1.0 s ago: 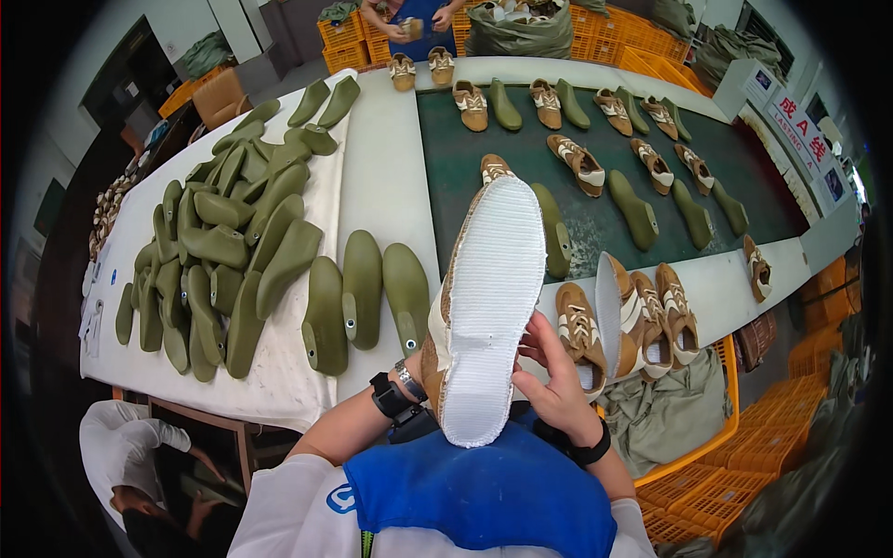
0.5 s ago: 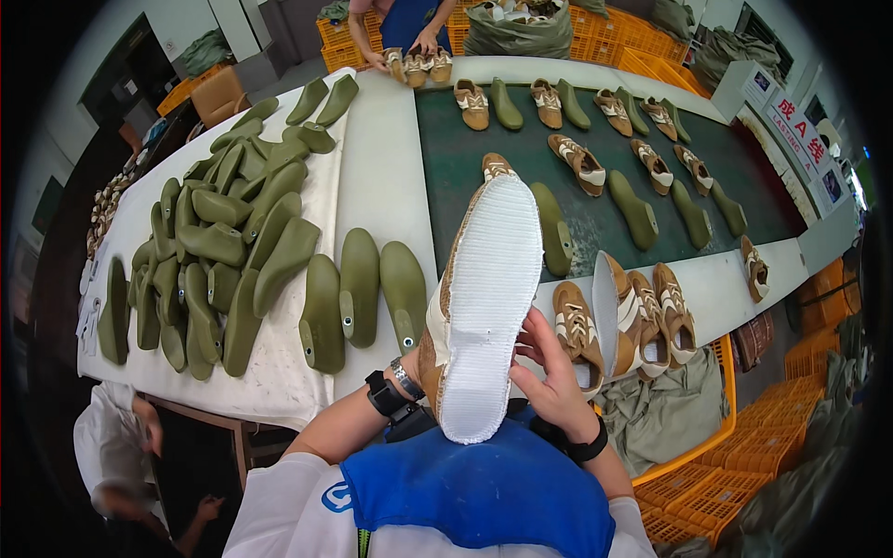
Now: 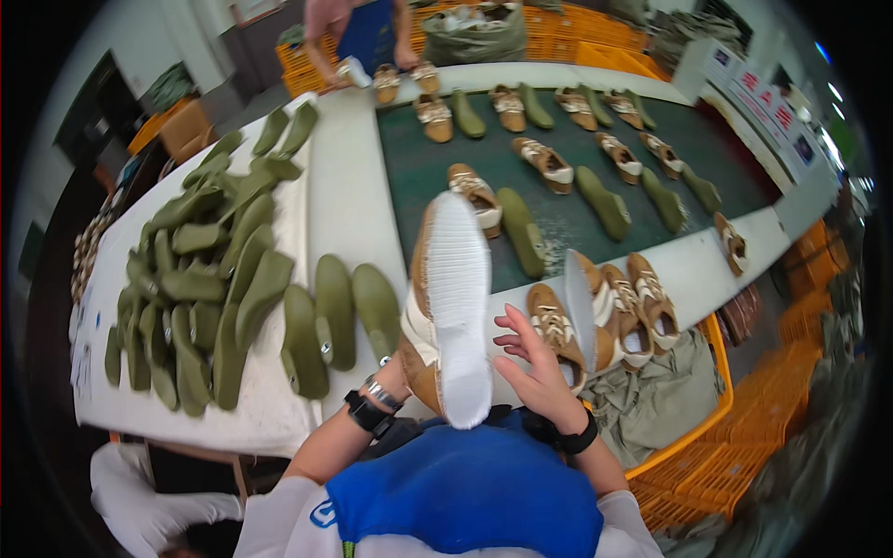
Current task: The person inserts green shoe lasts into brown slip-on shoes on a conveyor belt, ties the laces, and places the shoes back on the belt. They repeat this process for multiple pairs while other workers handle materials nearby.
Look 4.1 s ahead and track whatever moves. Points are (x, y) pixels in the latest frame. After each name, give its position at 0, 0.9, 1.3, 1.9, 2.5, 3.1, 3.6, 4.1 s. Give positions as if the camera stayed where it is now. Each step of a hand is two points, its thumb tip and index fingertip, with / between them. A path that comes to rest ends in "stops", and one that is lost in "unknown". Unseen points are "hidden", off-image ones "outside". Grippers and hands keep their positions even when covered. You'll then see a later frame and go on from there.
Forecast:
brown sneaker with white stripes: (449, 307) (518, 343) (514, 329) stops
brown sneaker with white stripes: (592, 312) (592, 312) (586, 305) (581, 293) (440, 283) (463, 311) (464, 315) (469, 330)
left hand: (443, 321)/(460, 313) (464, 391)/(457, 349) (463, 388)/(464, 354) (464, 376)/(472, 338) (468, 370)/(446, 296) (455, 354)/(434, 295) (443, 334)/(439, 319) (435, 338)/(444, 309)
right hand: (494, 363)/(506, 309) (544, 356)/(550, 340) (588, 337)/(616, 315) (599, 329)/(614, 308) (460, 389)/(472, 375) (488, 335)/(485, 308) (485, 349)/(468, 322) (491, 352)/(478, 349)

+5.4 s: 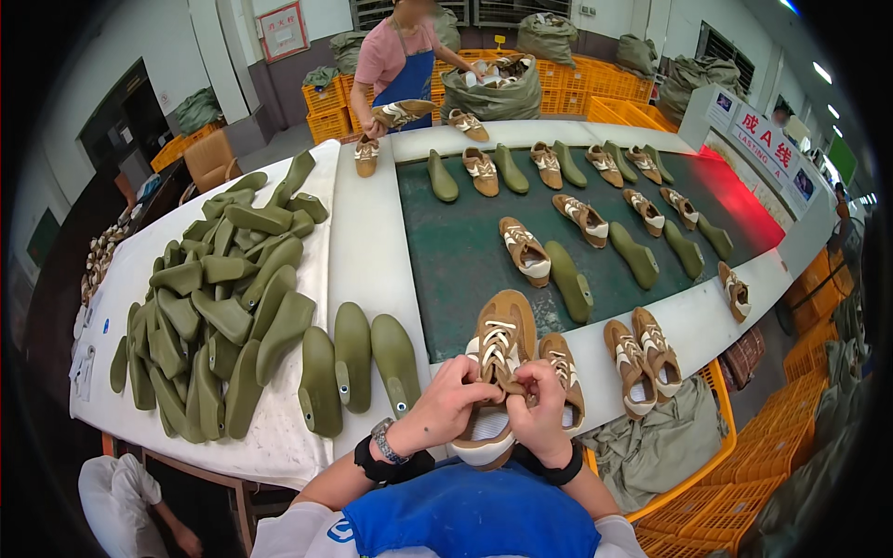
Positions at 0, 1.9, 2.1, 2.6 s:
brown sneaker with white stripes: (495, 374) (462, 394) stops
green shoe last: (395, 363) (395, 363) (393, 365) (435, 329)
left hand: (474, 402)/(497, 397) (353, 384)/(343, 362) (358, 393)/(342, 377) (358, 379)/(335, 361)
right hand: (520, 389)/(521, 375) (465, 386)/(453, 366) (391, 416)/(384, 391) (452, 320)/(452, 317)

